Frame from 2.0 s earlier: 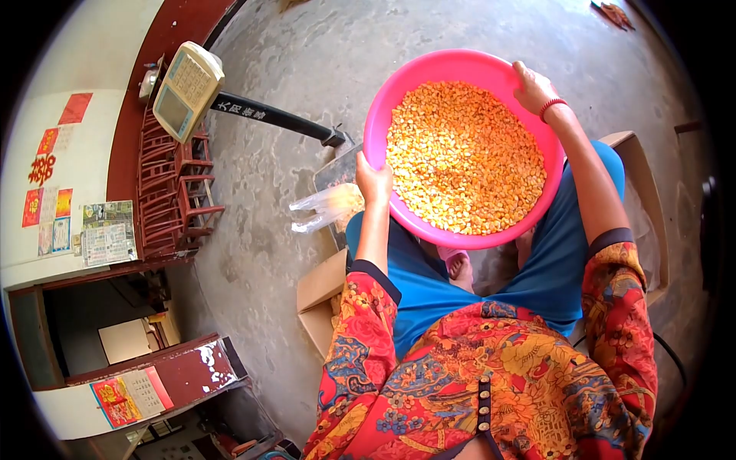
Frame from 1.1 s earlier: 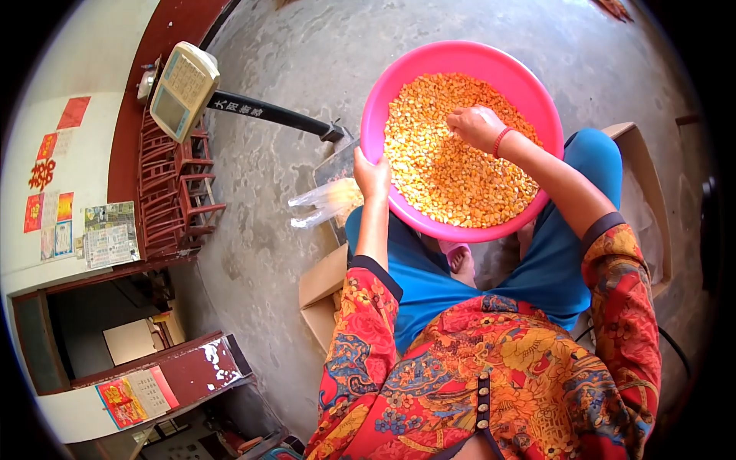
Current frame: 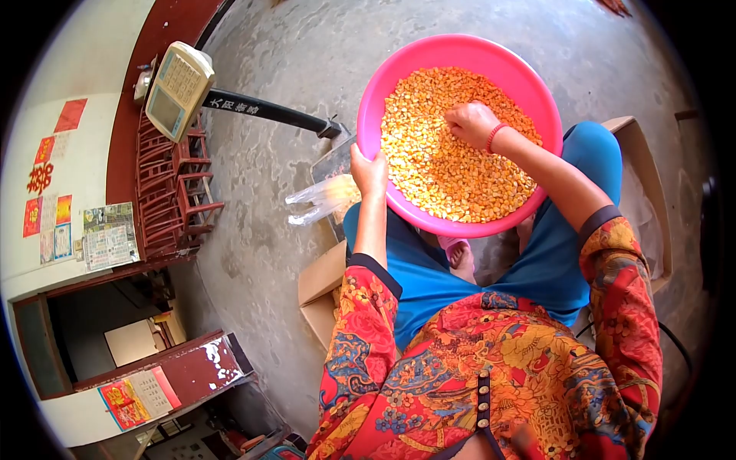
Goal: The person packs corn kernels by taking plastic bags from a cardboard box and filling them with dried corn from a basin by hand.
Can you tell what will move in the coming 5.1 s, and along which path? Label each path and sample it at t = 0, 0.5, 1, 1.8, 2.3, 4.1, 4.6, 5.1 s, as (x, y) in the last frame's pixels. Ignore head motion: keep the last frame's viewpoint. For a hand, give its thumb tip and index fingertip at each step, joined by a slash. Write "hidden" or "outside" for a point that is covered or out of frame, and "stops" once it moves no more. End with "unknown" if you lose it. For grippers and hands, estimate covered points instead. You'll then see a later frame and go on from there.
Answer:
right hand: (454, 126)/(455, 124) (451, 109)/(457, 109) (453, 112)/(457, 112) (534, 28)/(534, 25) (529, 40)/(527, 36) (453, 109)/(453, 109) (463, 106)/(462, 107) (460, 120)/(461, 122)

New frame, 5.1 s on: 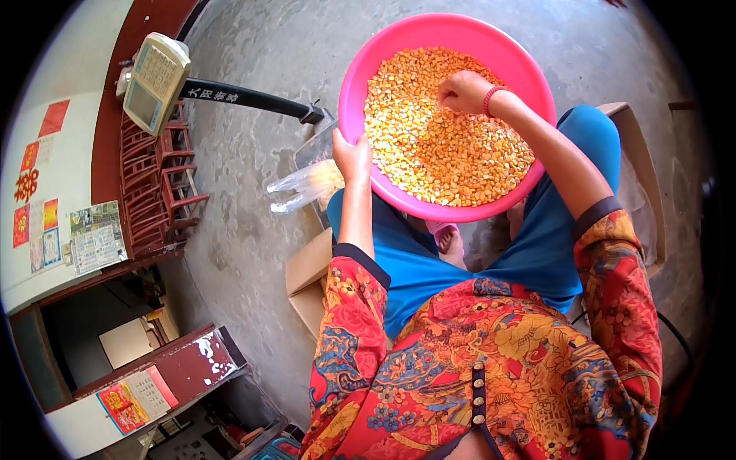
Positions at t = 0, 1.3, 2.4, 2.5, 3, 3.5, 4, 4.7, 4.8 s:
right hand: (448, 101)/(448, 102) (446, 66)/(446, 64) (452, 89)/(462, 92) (454, 73)/(465, 76) (521, 30)/(519, 26) (485, 74)/(490, 74) (475, 118)/(470, 111) (460, 98)/(470, 96) (448, 110)/(464, 107)

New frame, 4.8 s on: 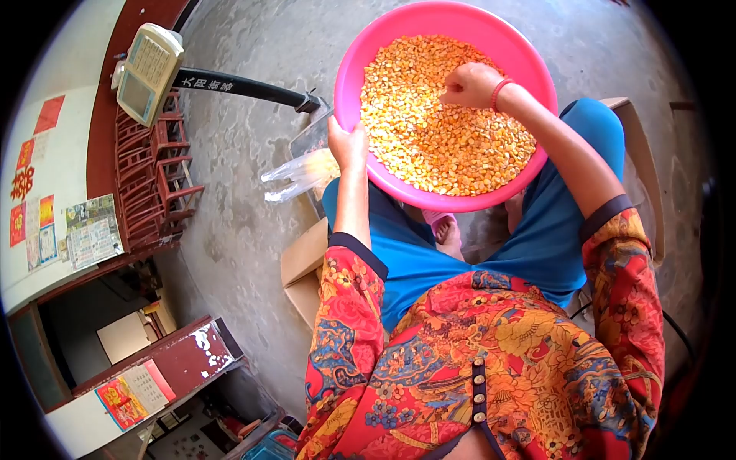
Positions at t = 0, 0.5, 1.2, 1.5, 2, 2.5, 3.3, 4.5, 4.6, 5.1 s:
right hand: (447, 97)/(463, 95) (445, 96)/(444, 92) (443, 100)/(445, 101) (443, 83)/(446, 82) (453, 95)/(455, 94) (454, 111)/(455, 110) (467, 108)/(473, 105) (525, 25)/(527, 19) (522, 23)/(523, 18) (503, 32)/(505, 22)

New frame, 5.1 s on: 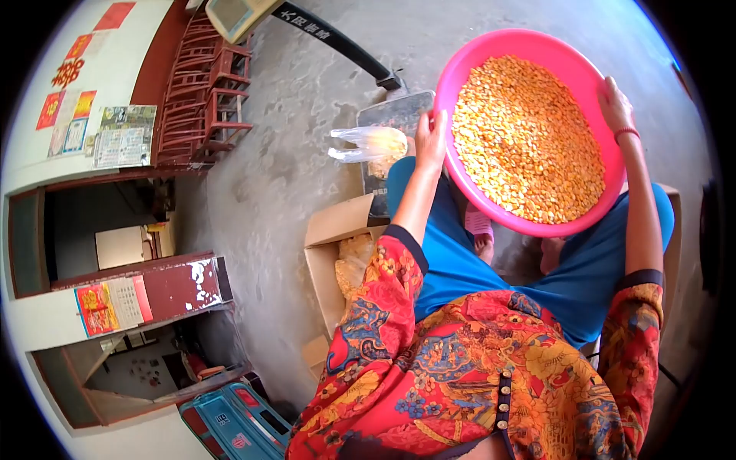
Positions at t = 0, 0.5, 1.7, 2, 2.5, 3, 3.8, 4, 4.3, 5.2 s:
clear plastic bag with corn kernels: (377, 145) (377, 144) (517, 95) (514, 130) (526, 154) (507, 148) (527, 161) (526, 155) (521, 149) (534, 168)
left hand: (438, 114)/(436, 112) (339, 146)/(332, 158) outside (498, 102)/(497, 63) (493, 146)/(465, 99) (476, 115)/(482, 109) (513, 135)/(519, 132) (512, 116)/(519, 116) (510, 94)/(512, 90) (517, 134)/(518, 132)
right hand: (600, 90)/(604, 82) (600, 94)/(605, 83) (596, 75)/(594, 42) (541, 144)/(531, 117) (587, 220)/(593, 213) (528, 153)/(527, 149) (510, 158)/(503, 137) (516, 146)/(510, 130) (522, 118)/(510, 113) (555, 94)/(553, 89)

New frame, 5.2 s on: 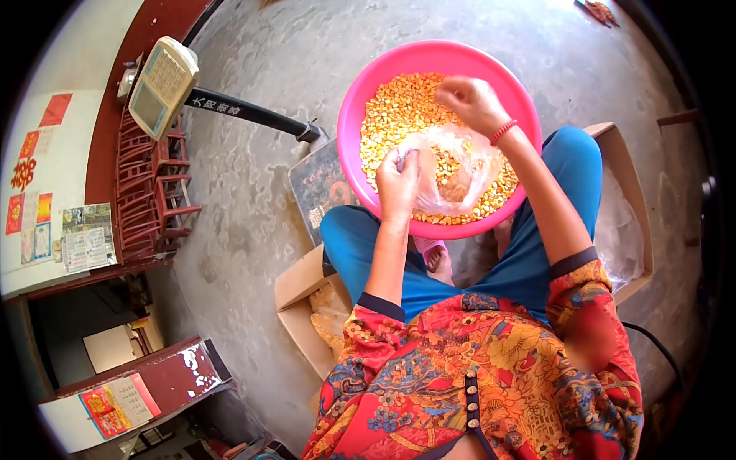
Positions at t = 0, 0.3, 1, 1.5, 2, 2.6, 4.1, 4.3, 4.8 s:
clear plastic bag with corn kernels: (449, 172) (440, 170) (444, 165) (438, 164) (419, 161) (432, 168) (415, 154) (438, 188) (392, 180)
left hand: (414, 151)/(416, 149) (402, 142)/(408, 139) (491, 166)/(488, 176) (503, 166)/(502, 168) (380, 115)/(385, 117) (381, 138)/(383, 135) (324, 133)/(319, 104) (415, 151)/(421, 116) (449, 158)/(433, 131)
right hand: (437, 98)/(437, 93) (421, 164)/(414, 163) (435, 141)/(418, 140) (477, 124)/(426, 132) (401, 157)/(395, 156) (448, 84)/(449, 82) (451, 86)/(427, 66) (427, 148)/(409, 140) (441, 145)/(427, 141)

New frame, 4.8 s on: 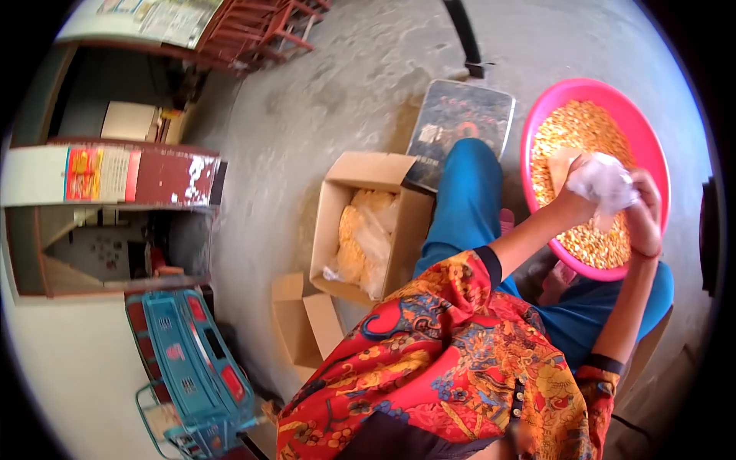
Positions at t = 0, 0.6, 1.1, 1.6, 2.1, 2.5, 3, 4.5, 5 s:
clear plastic bag with corn kernels: (584, 178) (349, 188) (369, 238) (377, 242) (377, 240) (377, 240) hidden hidden hidden
empty clear plastic bag: hidden hidden hidden hidden hidden hidden hidden (604, 352) (624, 362)
left hand: (615, 207)/(621, 178) (335, 175)/(343, 169) (383, 259)/(383, 249) (385, 272)/(382, 266) (389, 260)/(392, 262) (390, 183)/(389, 174) (555, 125)/(556, 93) (555, 132)/(564, 97) (549, 127)/(557, 93)
right hand: (628, 196)/(623, 183) (659, 180)/(651, 161) (651, 176)/(644, 162) (642, 178)/(636, 165) (658, 175)/(655, 169) (630, 175)/(626, 163) (620, 180)/(618, 175) (590, 340)/(590, 333) (629, 363)/(627, 363)

